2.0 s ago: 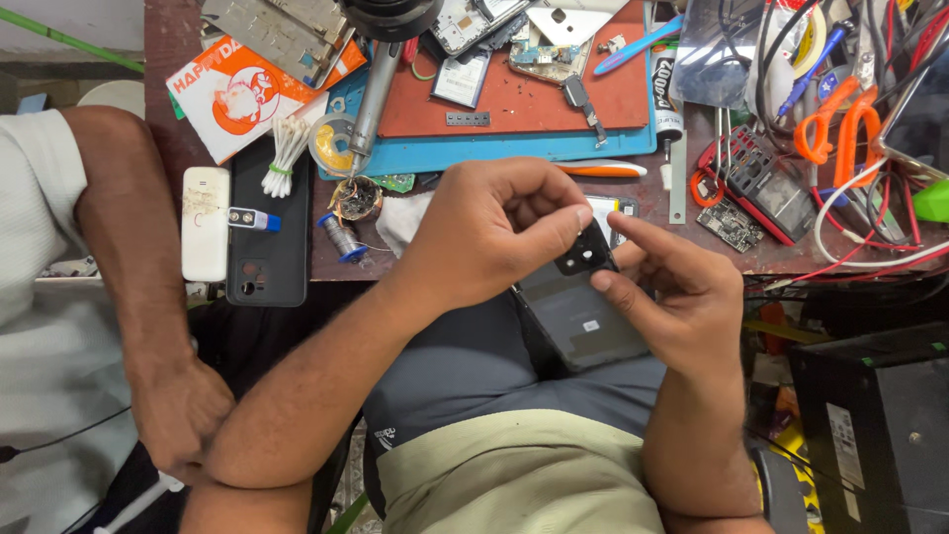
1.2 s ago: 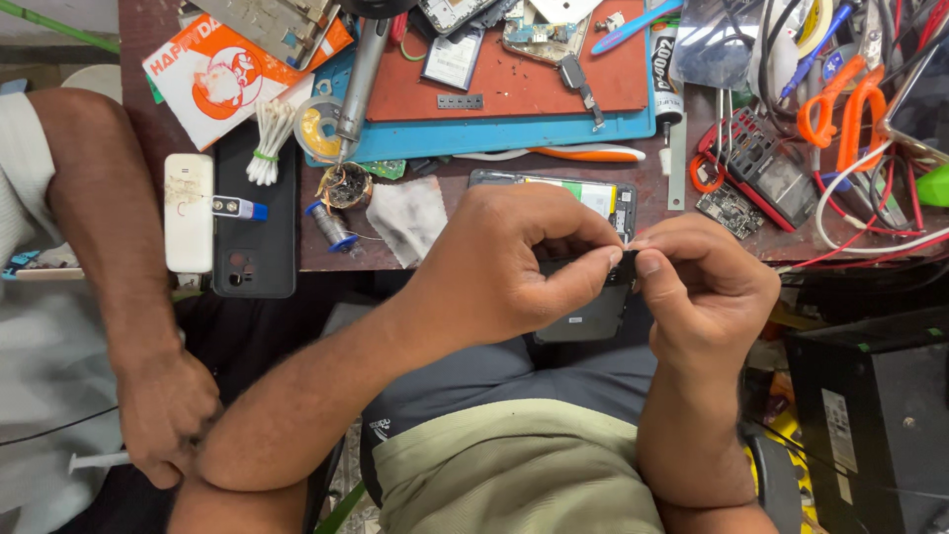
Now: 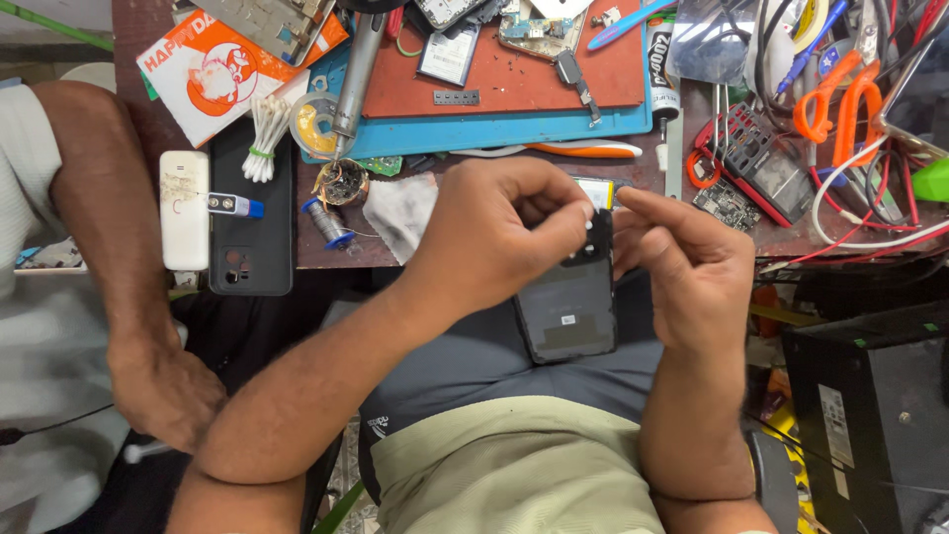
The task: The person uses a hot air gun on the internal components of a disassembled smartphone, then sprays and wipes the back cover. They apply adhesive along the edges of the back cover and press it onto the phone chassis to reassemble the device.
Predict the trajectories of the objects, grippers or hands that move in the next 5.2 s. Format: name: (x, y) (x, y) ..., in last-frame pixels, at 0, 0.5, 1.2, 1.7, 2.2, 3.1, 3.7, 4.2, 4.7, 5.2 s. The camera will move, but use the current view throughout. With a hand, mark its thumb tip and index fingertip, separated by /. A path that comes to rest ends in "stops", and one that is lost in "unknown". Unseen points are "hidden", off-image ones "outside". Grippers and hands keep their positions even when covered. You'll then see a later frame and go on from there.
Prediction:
dark grey phone back cover: (568, 292) (572, 261) (561, 258) (535, 240) (533, 233) (539, 263) (522, 260) (517, 255) (499, 228) (491, 211)
green spray bottle with white trigger head: (933, 181) (933, 181) (933, 181) outside (901, 196) (620, 260) (597, 291) (601, 300) (611, 318) (608, 337)
left hand: (582, 214)/(577, 215) (501, 116)/(623, 134) (486, 135)/(593, 147) (473, 114)/(552, 120) (463, 96)/(557, 110) (525, 175)/(587, 165) (468, 131)/(570, 145) (443, 138)/(554, 137) (381, 117)/(516, 115) (320, 130)/(465, 101)
right hand: (634, 239)/(629, 202) (607, 256)/(650, 185) (617, 247)/(675, 184) outside unknown

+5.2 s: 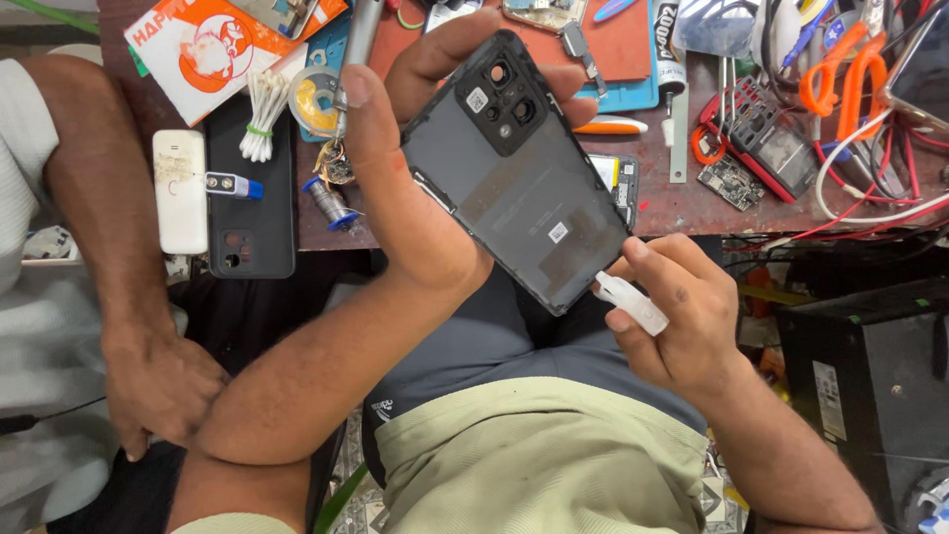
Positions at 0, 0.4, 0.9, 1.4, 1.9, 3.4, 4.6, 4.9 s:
dark grey phone back cover: (516, 175) (508, 166) (523, 195) (556, 288) (579, 304) (628, 276) (634, 255) (630, 243)
green spray bottle with white trigger head: (633, 306) (614, 323) (616, 334) (625, 367) (621, 383) (659, 437) (712, 449) (687, 453)
left hand: (338, 86)/(488, 58) (324, 100)/(472, 68) (341, 233)/(464, 126) (470, 481)/(509, 249) outside/(557, 340) (604, 531)/(577, 347) (602, 517)/(626, 363) (604, 513)/(621, 364)
right hand: (605, 302)/(624, 238) (593, 322)/(610, 252) (613, 320)/(629, 245) (632, 355)/(653, 252) (620, 378)/(635, 287) (648, 434)/(657, 338) (664, 465)/(690, 307) (651, 465)/(671, 332)

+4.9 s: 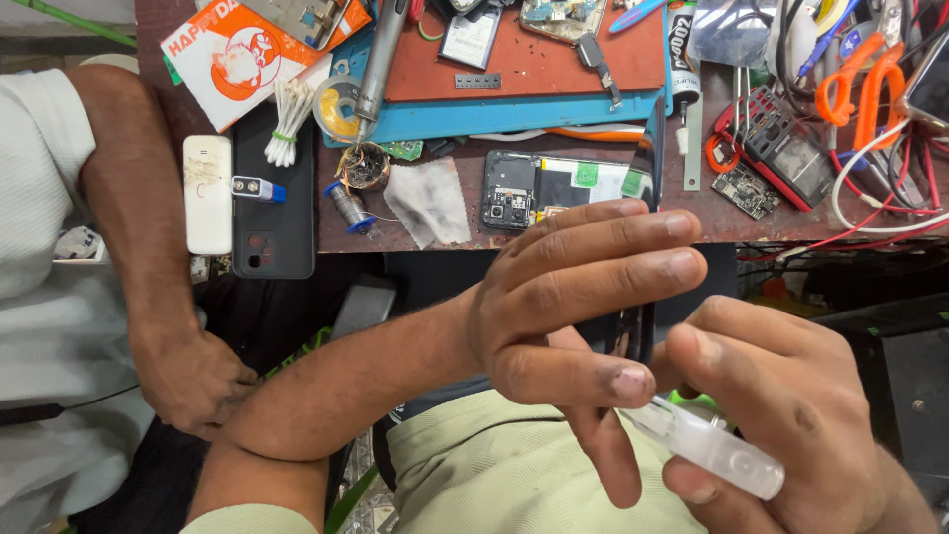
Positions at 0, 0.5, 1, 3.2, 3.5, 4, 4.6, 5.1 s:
dark grey phone back cover: (645, 245) (642, 254) (641, 259) (489, 159) (514, 167) (532, 162) (584, 153) (625, 162)
green spray bottle with white trigger head: (700, 442) (691, 449) (675, 454) outside outside outside outside outside
left hand: (617, 509)/(636, 360) (608, 510)/(623, 363) (608, 507)/(616, 361) (316, 79)/(425, 48) (350, 72)/(451, 44) (391, 81)/(474, 53) (465, 95)/(516, 49) (483, 108)/(523, 50)
right hand: (664, 462)/(685, 331) (652, 462)/(662, 342) (639, 469)/(639, 362) outside (948, 129)/outside (913, 171)/outside (694, 252)/(788, 149) (627, 249)/(703, 121)

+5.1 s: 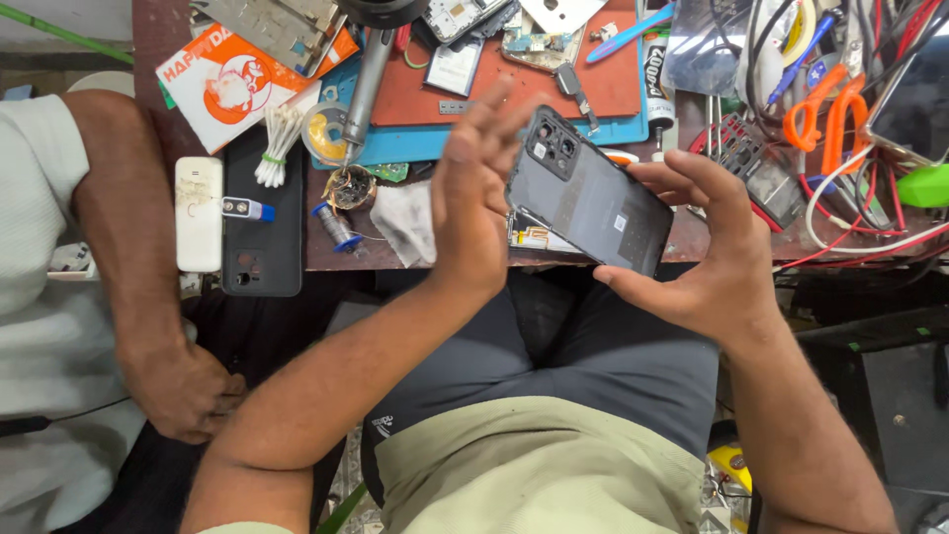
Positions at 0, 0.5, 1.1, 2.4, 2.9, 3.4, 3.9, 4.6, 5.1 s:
dark grey phone back cover: (589, 196) (551, 212) (550, 213) (550, 213) (542, 214) (523, 206) (516, 204) stops
glue tube with black nozzle: (657, 83) (657, 83) (684, 121) (611, 244) (718, 124) (585, 175) (556, 172) (548, 170) (537, 167)
left hand: (459, 140)/(501, 83) (384, 109)/(430, 81) (532, 159)/(535, 135) (605, 192)/(603, 202) (513, 264)/(473, 154) (510, 261)/(473, 148) (503, 252)/(474, 155) stops
right hand: (602, 272)/(668, 154) (610, 234)/(635, 172) (738, 170)/(744, 158) (582, 252)/(610, 245) (743, 119)/(734, 105) (596, 164)/(614, 147) (570, 161)/(586, 146) (560, 153)/(578, 139) (555, 140)/(567, 134)

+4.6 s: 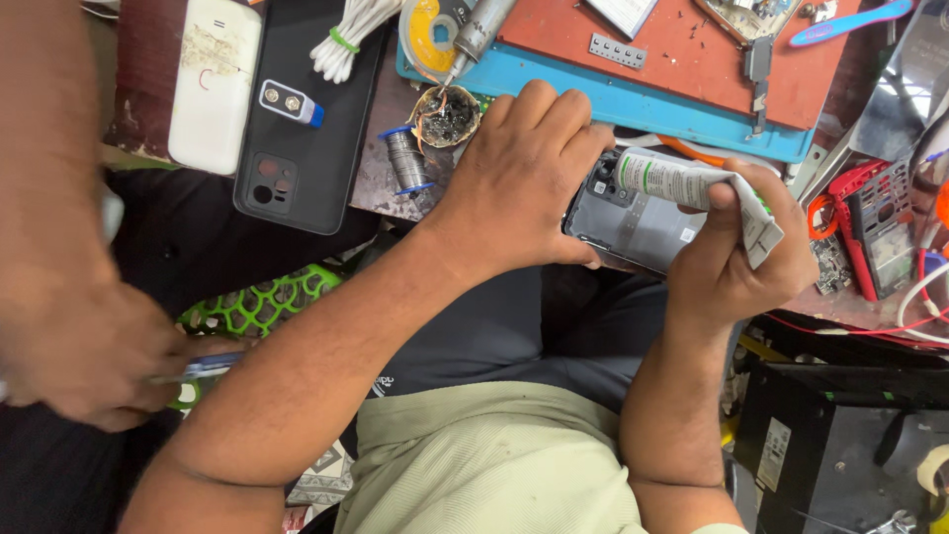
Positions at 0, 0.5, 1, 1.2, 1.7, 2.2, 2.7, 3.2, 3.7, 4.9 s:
dark grey phone back cover: (641, 217) (640, 217) (637, 213) (636, 213) (633, 215) (633, 218) (634, 221) (636, 221) (644, 226) (665, 234)
glue tube with black nozzle: (694, 190) (682, 181) (680, 174) (678, 177) (674, 185) (667, 199) (655, 219) (653, 233) (678, 247) (751, 272)
left hand: (592, 266)/(602, 138) (594, 263)/(599, 139) (594, 259)/(597, 142) (593, 259)/(598, 141) (592, 259)/(596, 144) (591, 257)/(597, 144) (591, 259)/(598, 146) (593, 267)/(600, 147) (589, 263)/(601, 149) (588, 273)/(604, 157)
right hand: (721, 177)/(739, 162) (718, 157)/(737, 155) (728, 143)/(742, 141) (726, 146)/(739, 143) (730, 164)/(736, 149) (711, 166)/(730, 164) (703, 187)/(710, 184) (687, 198)/(702, 193) (717, 221)/(726, 211) (798, 262)/(803, 233)

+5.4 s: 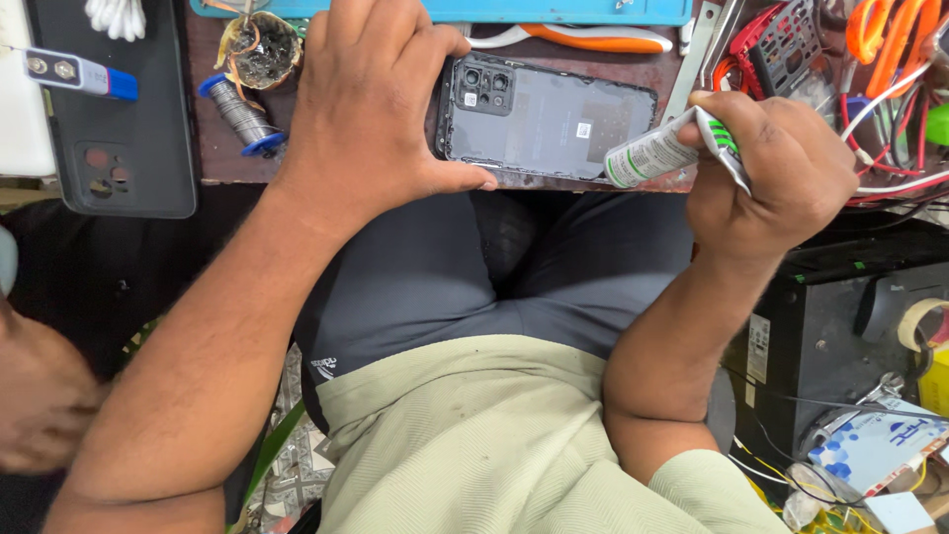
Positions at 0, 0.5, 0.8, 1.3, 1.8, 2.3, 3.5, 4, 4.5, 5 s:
glue tube with black nozzle: (667, 148) (696, 152) (711, 151) (730, 141) (735, 126) (743, 108) (697, 89) (675, 85) (651, 80) (653, 67)
left hand: (488, 187)/(456, 56) (484, 183)/(454, 55) (484, 185)/(454, 55) (487, 186)/(455, 56) (486, 188)/(458, 50) (489, 188)/(457, 47) (489, 194)/(460, 48) (485, 193)/(460, 50) (488, 197)/(460, 52) (495, 191)/(474, 44)
right hand: (715, 122)/(705, 91) (756, 131)/(736, 98) (773, 137)/(752, 104) (780, 117)/(782, 85) (787, 106)/(797, 71) (796, 79)/(810, 65) (743, 75)/(759, 46) (713, 58)/(732, 41) (695, 50)/(700, 31) (706, 38)/(701, 18)

